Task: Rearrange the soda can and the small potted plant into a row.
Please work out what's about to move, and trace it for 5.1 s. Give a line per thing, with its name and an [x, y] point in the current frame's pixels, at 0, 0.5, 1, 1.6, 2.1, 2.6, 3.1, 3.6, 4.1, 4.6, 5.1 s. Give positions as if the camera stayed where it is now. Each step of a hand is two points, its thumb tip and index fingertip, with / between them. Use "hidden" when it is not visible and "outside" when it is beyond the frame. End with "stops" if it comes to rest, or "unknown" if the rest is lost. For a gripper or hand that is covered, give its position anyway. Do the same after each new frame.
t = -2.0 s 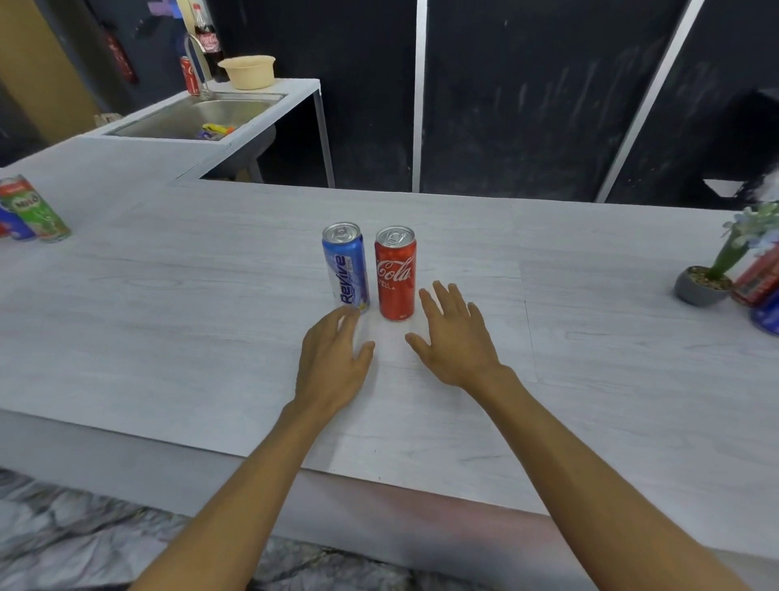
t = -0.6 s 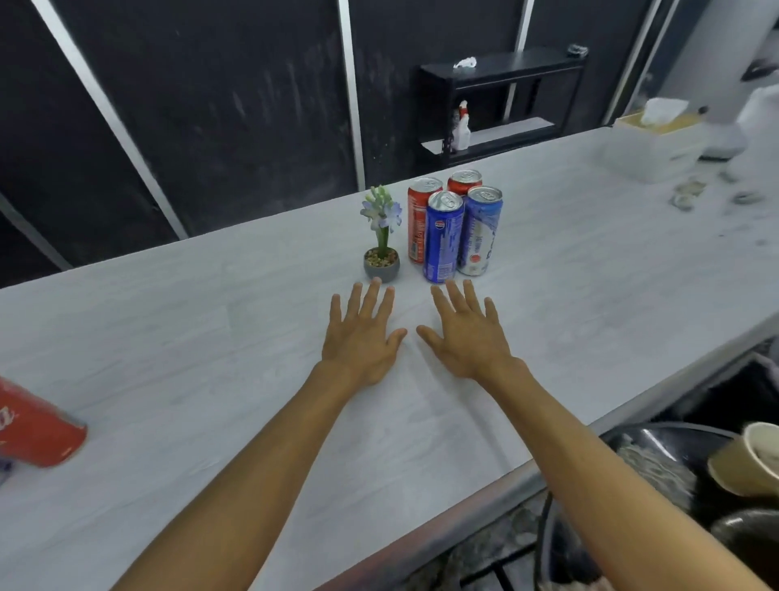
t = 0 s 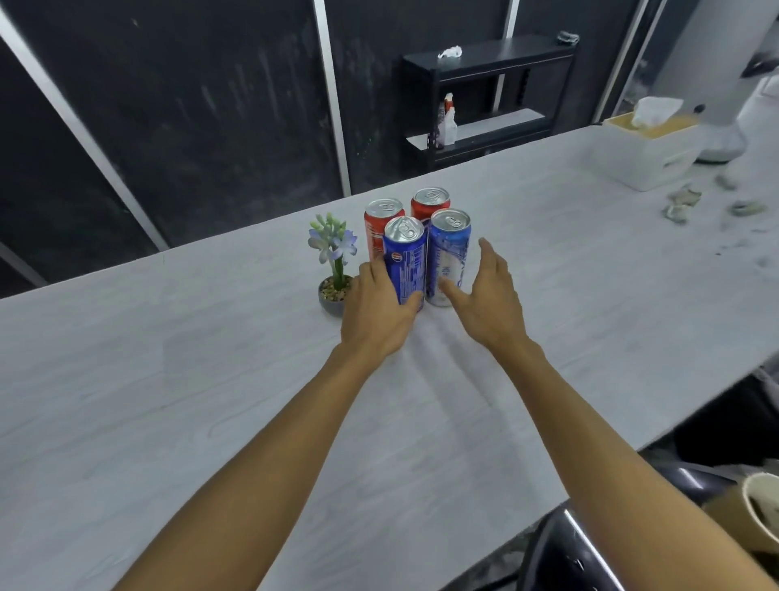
dark blue Pepsi can: [405, 258] [405, 258] [396, 279] [221, 334] [36, 426] outside outside outside outside outside outside
light blue Revive can: [447, 256] [447, 253] [443, 276] [290, 321] [123, 391] [79, 428] [71, 429] [69, 427] [65, 429] stops
left hand: [418, 290]/[382, 255] [429, 262]/[384, 238] [422, 283]/[375, 253] [230, 344]/[170, 313] [28, 438]/outside outside outside outside outside [54, 560]/[5, 526] [205, 509]/[194, 448]
right hand: [441, 275]/[483, 237] [432, 253]/[455, 227] [423, 277]/[450, 240] [257, 331]/[287, 279] [65, 420]/[108, 348] [8, 458]/[52, 387] outside/[46, 387] outside/[41, 389] outside/[53, 386] [81, 518]/[120, 433] [225, 474]/[245, 405]

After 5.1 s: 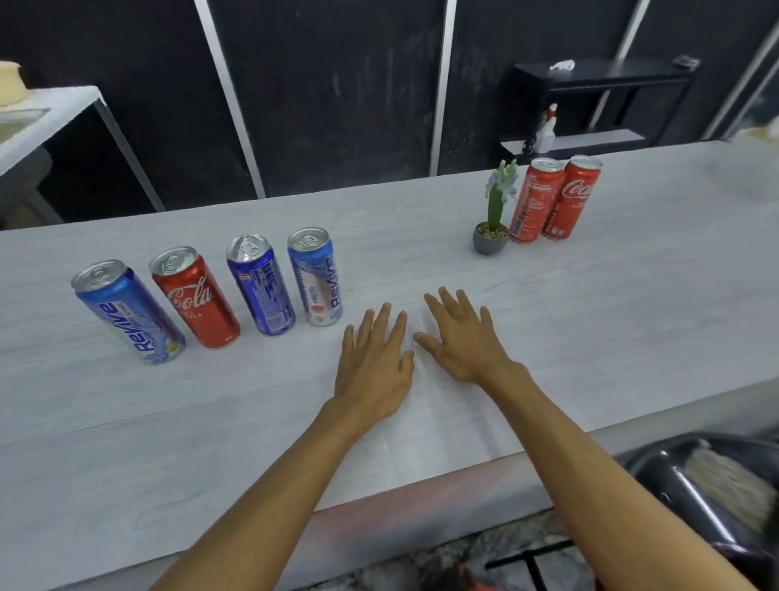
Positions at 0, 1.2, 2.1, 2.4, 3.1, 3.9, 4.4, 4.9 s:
red Coca-Cola can: [536, 200] [536, 200] [538, 194] [551, 199] [526, 226] [388, 255] [377, 260] [375, 259]
red Coca-Cola can: [571, 197] [571, 197] [578, 196] [594, 201] [572, 225] [435, 249] [425, 257] [426, 258]
left hand: [409, 346]/[401, 305] [572, 224]/[528, 193] [568, 192]/[528, 173] [581, 199]/[543, 176] [562, 224]/[522, 195] [421, 251]/[375, 225] [410, 255]/[360, 230] [404, 258]/[354, 229]
right hand: [419, 330]/[431, 289] [576, 219]/[604, 193] [572, 188]/[591, 174] [584, 196]/[609, 179] [561, 220]/[588, 195] [418, 245]/[442, 214] [407, 254]/[433, 224] [409, 254]/[435, 224]

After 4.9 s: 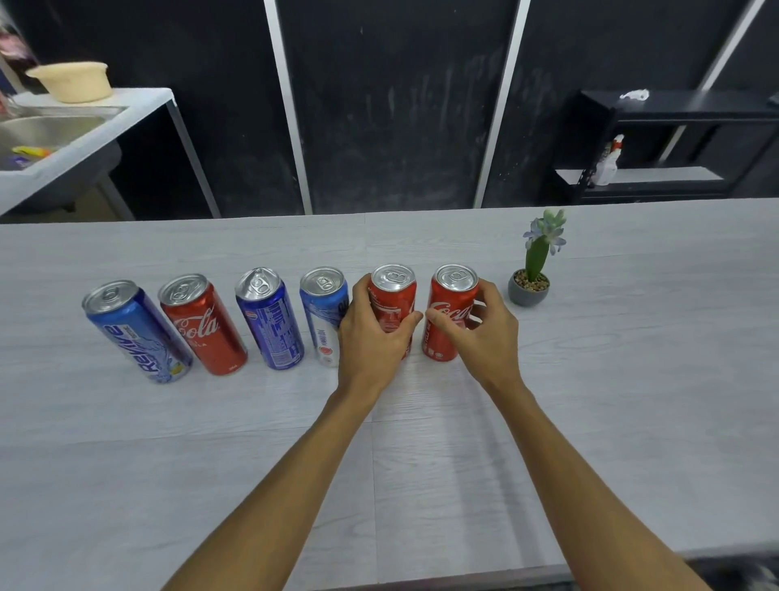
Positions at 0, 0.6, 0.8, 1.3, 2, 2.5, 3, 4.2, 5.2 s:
small potted plant: [533, 268] [533, 268] [533, 268] [533, 268] [533, 268] [534, 265] [551, 278] [315, 377] [305, 370]
left hand: [422, 312]/[372, 272] [421, 318]/[368, 275] [416, 337]/[364, 294] [490, 399]/[483, 362] [541, 367]/[526, 327] [542, 366]/[528, 326] [540, 372]/[525, 333] [257, 446]/[247, 397] [244, 458]/[237, 404]
right hand: [428, 310]/[462, 277] [431, 323]/[470, 279] [444, 335]/[482, 294] [499, 364]/[525, 330] [529, 313]/[559, 280] [511, 292]/[533, 270] [525, 306]/[548, 283] [287, 416]/[331, 371] [274, 407]/[323, 354]

